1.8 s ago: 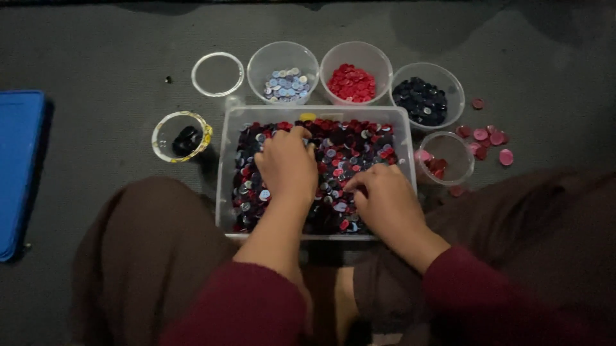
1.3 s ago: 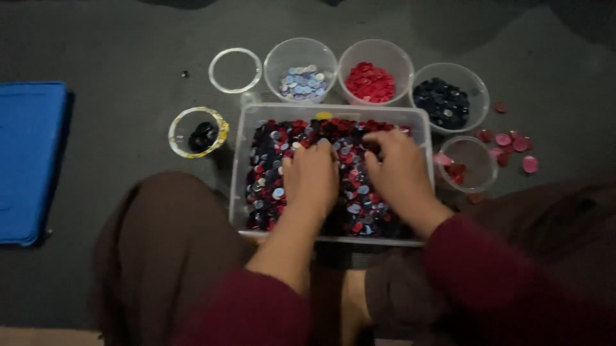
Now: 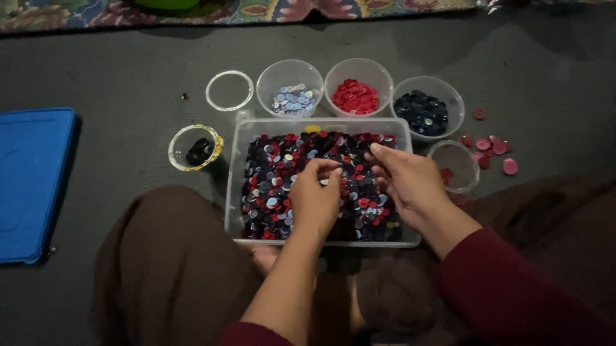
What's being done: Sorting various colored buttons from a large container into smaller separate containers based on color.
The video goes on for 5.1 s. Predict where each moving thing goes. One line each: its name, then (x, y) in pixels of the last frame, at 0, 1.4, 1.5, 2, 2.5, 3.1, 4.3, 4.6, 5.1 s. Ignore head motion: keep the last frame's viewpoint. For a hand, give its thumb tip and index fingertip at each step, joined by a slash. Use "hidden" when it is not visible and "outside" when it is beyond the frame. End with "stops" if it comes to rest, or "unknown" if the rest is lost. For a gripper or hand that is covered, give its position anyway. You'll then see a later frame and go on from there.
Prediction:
small dark button: hidden hidden hidden hidden hidden hidden hidden (335, 176) (354, 175)
left hand: (338, 173)/(337, 169) (361, 171)/(356, 154) (345, 183)/(348, 164) (296, 184)/(288, 167) (340, 205)/(339, 207) (329, 217)/(290, 191) (318, 180)/(316, 170) (320, 174)/(319, 166) (331, 169)/(323, 158)
right hand: (373, 146)/(373, 148) (377, 186)/(374, 174) (370, 187)/(368, 174) (331, 204)/(340, 168) (360, 228)/(346, 219) (348, 239)/(360, 202) (353, 186)/(351, 173) (344, 183)/(342, 174) (360, 186)/(359, 181)

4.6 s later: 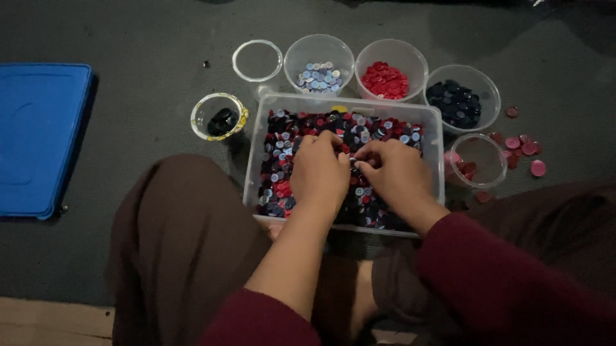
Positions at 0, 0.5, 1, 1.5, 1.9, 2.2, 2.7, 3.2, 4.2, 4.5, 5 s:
small dark button: (353, 161) (374, 161) (386, 156) (414, 132) (451, 95) hidden hidden hidden hidden hidden hidden
small dark button: hidden hidden (349, 143) (345, 144) (347, 149) (364, 147) (414, 126) hidden hidden hidden hidden
left hand: (340, 157)/(339, 149) (350, 153)/(343, 141) (346, 152)/(345, 145) (345, 148)/(339, 144) (349, 156)/(343, 151) (364, 152)/(360, 146) (388, 154)/(378, 151) (390, 144)/(384, 141) (328, 197)/(330, 187) (320, 197)/(333, 180) (353, 161)/(355, 148)
right hand: (363, 169)/(361, 159) (380, 173)/(379, 168) (387, 167)/(390, 156) (412, 140)/(416, 133) (458, 96)/(469, 95) (379, 150)/(376, 141) (418, 134)/(414, 123) (429, 160)/(423, 144) (365, 219)/(360, 212) (375, 208)/(367, 200) (384, 187)/(390, 174)

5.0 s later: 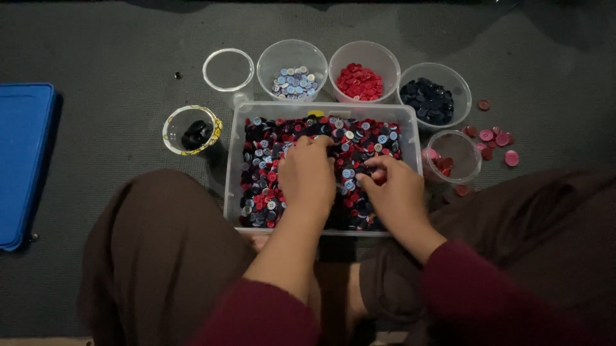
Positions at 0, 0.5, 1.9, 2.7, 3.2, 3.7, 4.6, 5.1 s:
small dark button: hidden hidden (362, 172) (369, 152) hidden hidden hidden hidden
left hand: (330, 160)/(331, 147) (331, 158)/(327, 146) (353, 183)/(353, 170) (351, 169)/(353, 158) (308, 142)/(310, 134) (296, 158)/(295, 145) (328, 189)/(323, 194) (351, 164)/(348, 157)
right hand: (362, 183)/(367, 171) (356, 179)/(362, 173) (370, 181)/(370, 163) (375, 163)/(372, 146) (435, 90)/(454, 72) (324, 183)/(312, 145) (373, 197)/(362, 183) (382, 183)/(380, 163)

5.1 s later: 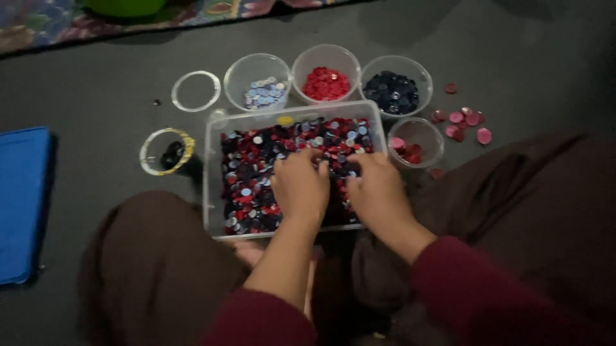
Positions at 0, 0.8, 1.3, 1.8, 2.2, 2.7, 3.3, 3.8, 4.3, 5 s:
left hand: (323, 166)/(320, 160) (320, 150)/(317, 150) (338, 148)/(334, 150) (369, 120)/(367, 109) (312, 169)/(316, 163) (294, 168)/(281, 150) (268, 168)/(237, 141) (301, 186)/(281, 169) (318, 208)/(269, 182) (264, 179)/(262, 167)
right hand: (354, 181)/(350, 162) (334, 154)/(334, 155) (387, 94)/(381, 91) (343, 172)/(343, 160) (331, 183)/(320, 173) (328, 184)/(313, 178) (353, 190)/(330, 177) (361, 191)/(349, 196) (339, 201)/(351, 196) (298, 143)/(294, 136)

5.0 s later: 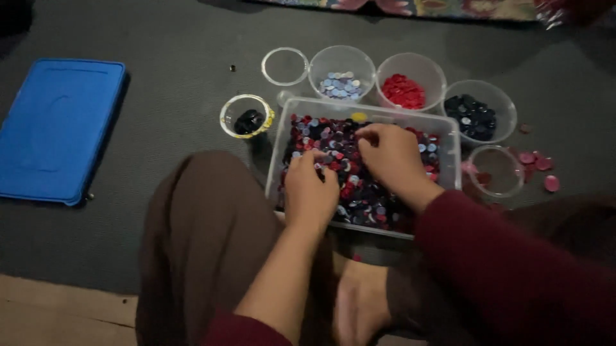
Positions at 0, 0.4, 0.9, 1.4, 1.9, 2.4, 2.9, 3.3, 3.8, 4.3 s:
small dark button: hidden hidden hidden hidden hidden hidden (393, 165) (405, 167) (413, 163) (463, 135)
small dark button: hidden hidden hidden hidden hidden hidden (358, 168) (380, 161) (389, 162) (417, 134)
left hand: (326, 171)/(325, 159) (322, 171)/(320, 158) (321, 170)/(318, 158) (362, 184)/(367, 168) (332, 190)/(331, 173) (349, 189)/(347, 175) (352, 176)/(357, 170) (377, 165)/(377, 158) (390, 170)/(383, 159) (416, 141)/(412, 136)
right hand: (365, 144)/(359, 137) (341, 136)/(339, 131) (364, 147)/(362, 147) (386, 194)/(377, 187) (392, 196)/(384, 185) (376, 184)/(375, 175) (394, 167)/(391, 164) (404, 173)/(407, 167) (424, 162)/(414, 159) (472, 134)/(461, 133)

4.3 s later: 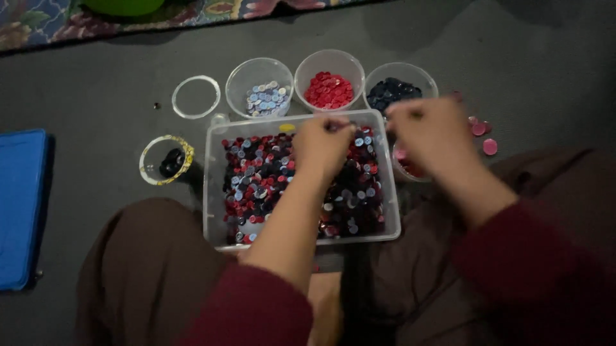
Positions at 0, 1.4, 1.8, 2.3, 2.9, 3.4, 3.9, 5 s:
small dark button: hidden (346, 162) (353, 156) (376, 114) hidden hidden hidden hidden
small dark button: hidden (326, 168) (326, 178) (325, 185) (323, 178) (331, 165) hidden hidden
left hand: (349, 132)/(347, 127) (321, 177)/(323, 168) (320, 184)/(325, 179) (323, 193)/(325, 187) (321, 187)/(323, 180) (328, 171)/(328, 167) (377, 115)/(357, 108) (303, 205)/(298, 189)
right hand: (394, 116)/(388, 115) (345, 170)/(347, 152) (355, 165)/(357, 149) (379, 115)/(379, 109) (357, 151)/(348, 144) (351, 193)/(348, 178) (345, 201)/(340, 182) (340, 195)/(333, 175)

